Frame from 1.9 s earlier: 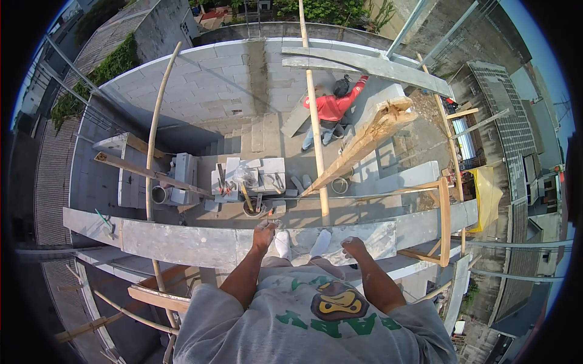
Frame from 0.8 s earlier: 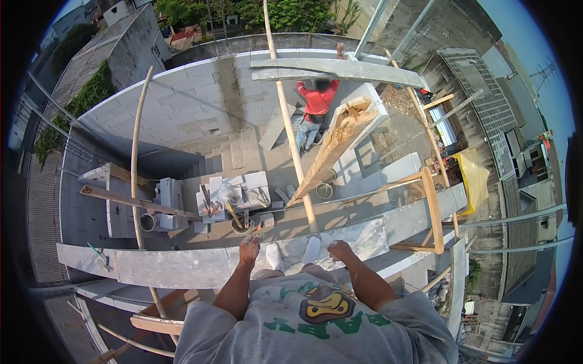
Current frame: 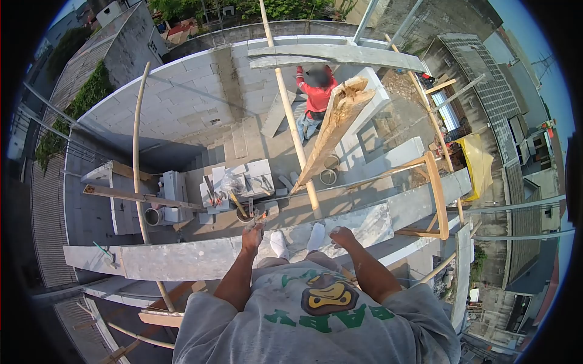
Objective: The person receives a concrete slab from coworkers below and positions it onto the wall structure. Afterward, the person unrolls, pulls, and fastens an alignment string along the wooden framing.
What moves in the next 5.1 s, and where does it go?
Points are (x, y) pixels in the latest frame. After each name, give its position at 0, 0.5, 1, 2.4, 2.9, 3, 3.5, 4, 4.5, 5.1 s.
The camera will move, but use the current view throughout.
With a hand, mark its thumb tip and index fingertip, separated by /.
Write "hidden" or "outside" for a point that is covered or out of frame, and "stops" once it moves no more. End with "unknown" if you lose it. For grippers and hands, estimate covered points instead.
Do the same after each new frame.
thin white alignment string: hidden (294, 225) (274, 227) (286, 220) (301, 240) (307, 244) (313, 256) (313, 253) (315, 243) (325, 239)
left hand: (262, 224)/(264, 226) (270, 213)/(272, 219) (267, 212)/(270, 218) (254, 216)/(259, 220) (255, 210)/(261, 211) (259, 214)/(264, 215) (263, 233)/(259, 235) (274, 201)/(274, 204) (259, 207)/(264, 209) (307, 238)/(307, 237)
right hand: (330, 234)/(331, 237) (302, 231)/(304, 229) (278, 232)/(281, 232) (285, 223)/(286, 226) (303, 245)/(303, 246) (307, 250)/(308, 252) (316, 261)/(317, 263) (316, 258)/(317, 261) (316, 249)/(317, 252) (327, 227)/(325, 228)

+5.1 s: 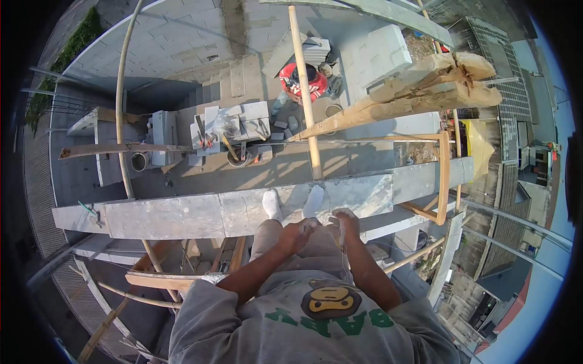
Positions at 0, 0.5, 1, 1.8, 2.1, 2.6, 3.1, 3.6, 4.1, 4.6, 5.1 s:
thin white alignment string: (333, 227) (371, 265) (440, 275) (463, 270) (452, 268) (460, 282) (465, 277) (458, 268) (455, 269) (453, 266) (461, 268)
left hand: (314, 227)/(313, 222) (368, 278)/(372, 262) (391, 284)/(416, 249) (428, 250)/(423, 243) (427, 240)/(421, 239) (453, 264)/(451, 255) (462, 257)/(456, 252) (454, 246)/(450, 243) (461, 243)/(454, 241) (454, 238)/(450, 233) (453, 246)/(447, 246)
right hand: (337, 211)/(335, 211) (384, 242)/(380, 244) (445, 293)/(440, 294) (474, 289)/(471, 287) (453, 272)/(450, 272) (463, 292)/(460, 292) (466, 291)/(464, 291) (461, 279)/(457, 278) (452, 280)/(449, 278) (454, 277)/(452, 274) (463, 280)/(461, 278)

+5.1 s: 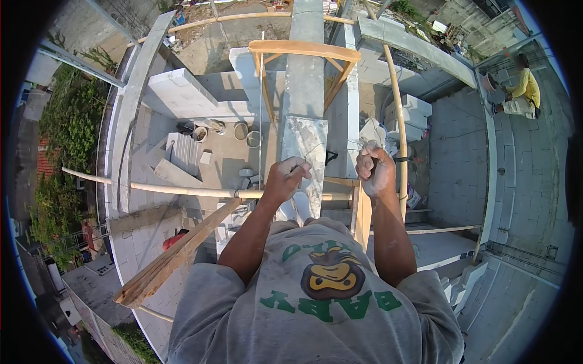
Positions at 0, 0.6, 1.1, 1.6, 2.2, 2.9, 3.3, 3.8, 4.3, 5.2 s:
thin white alignment string: (353, 147) (356, 143) (355, 146) (360, 149) (363, 131) (383, 138) (384, 100) (378, 65) (355, 57) (359, 14)
left hand: (307, 169)/(308, 171) (329, 200)/(328, 203) (321, 181)/(322, 184) (322, 176)/(321, 178) (314, 136)/(314, 138) (394, 114)/(395, 121) (363, 29)/(366, 34) outside outside outside
right hand: (374, 147)/(368, 152) (365, 135)/(360, 139) (370, 136)/(365, 139) (382, 142)/(378, 145) (376, 132)/(373, 134) (365, 142)/(361, 139) (404, 146)/(397, 150) (430, 144)/(426, 149) (412, 143)/(410, 147) (412, 155)/(408, 157)

